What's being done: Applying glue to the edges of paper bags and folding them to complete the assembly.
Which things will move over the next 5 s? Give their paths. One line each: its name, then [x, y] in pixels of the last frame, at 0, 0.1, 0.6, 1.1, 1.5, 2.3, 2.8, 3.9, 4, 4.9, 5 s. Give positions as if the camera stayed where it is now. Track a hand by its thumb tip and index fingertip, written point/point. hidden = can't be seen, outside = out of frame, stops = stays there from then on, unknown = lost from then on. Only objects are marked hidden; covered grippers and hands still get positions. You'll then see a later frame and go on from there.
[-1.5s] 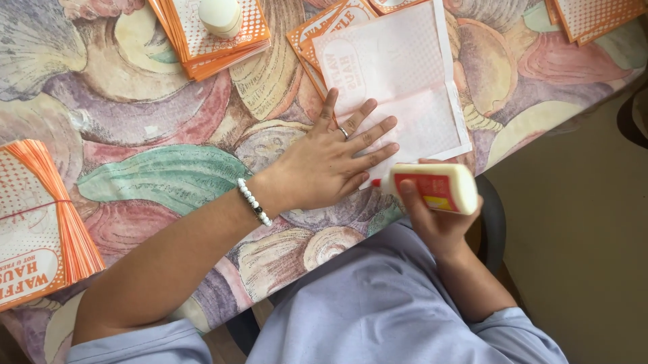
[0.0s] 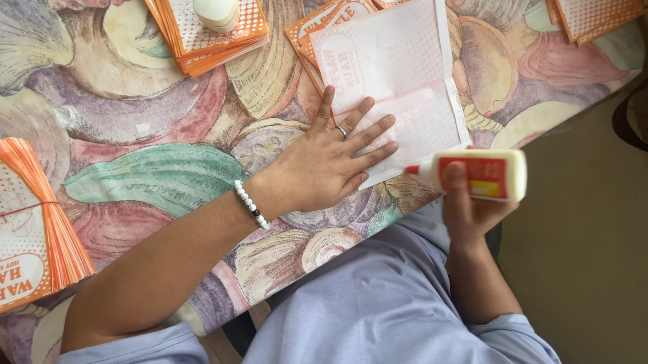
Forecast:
white glue bottle with red nozzle: [473, 174] [510, 165] [535, 157] [540, 148] [555, 81] [569, 71] stops
orange and white Waffle Haus paper bag: [392, 91] [391, 90] [389, 93] [390, 90] [383, 87] [415, 133] [385, 174] [384, 155] [389, 166] [386, 154] [386, 148]
left hand: [371, 177]/[399, 147] [370, 177]/[399, 146] [369, 178]/[398, 147] [371, 175]/[397, 147] [365, 179]/[395, 155] [368, 264]/[358, 194] [373, 135]/[381, 130] [383, 125]/[381, 117] [381, 127]/[378, 118] [361, 115]/[358, 108] [367, 120]/[364, 112]
right hand: [459, 161]/[471, 154] [498, 148]/[511, 144] [528, 141]/[535, 138] [536, 132]/[531, 137] [545, 72]/[600, 58] [449, 105]/[447, 111] [414, 138]/[403, 125] [428, 114]/[514, 34] [428, 117]/[496, 48] [463, 98]/[510, 42] [389, 152]/[422, 67]

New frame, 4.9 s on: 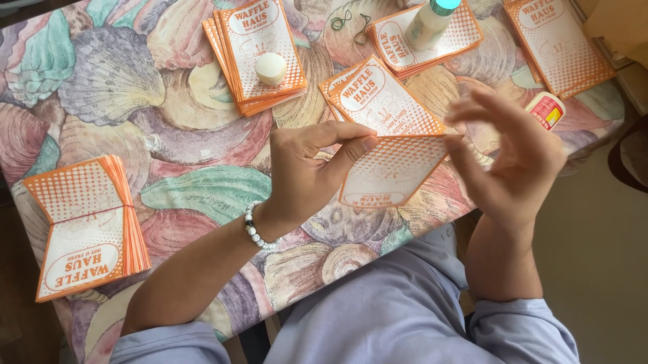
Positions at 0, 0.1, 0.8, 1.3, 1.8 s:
orange and white Waffle Haus paper bag: [391, 170] [391, 165] [388, 150] [400, 160] [403, 160]
left hand: [373, 141]/[370, 136] [377, 144]/[375, 139] [330, 123]/[335, 84] [357, 128]/[355, 122] [355, 130]/[354, 124]
right hand: [447, 131]/[474, 93] [393, 167]/[414, 108] [425, 179]/[440, 118] [449, 152]/[482, 113] [455, 147]/[486, 112]

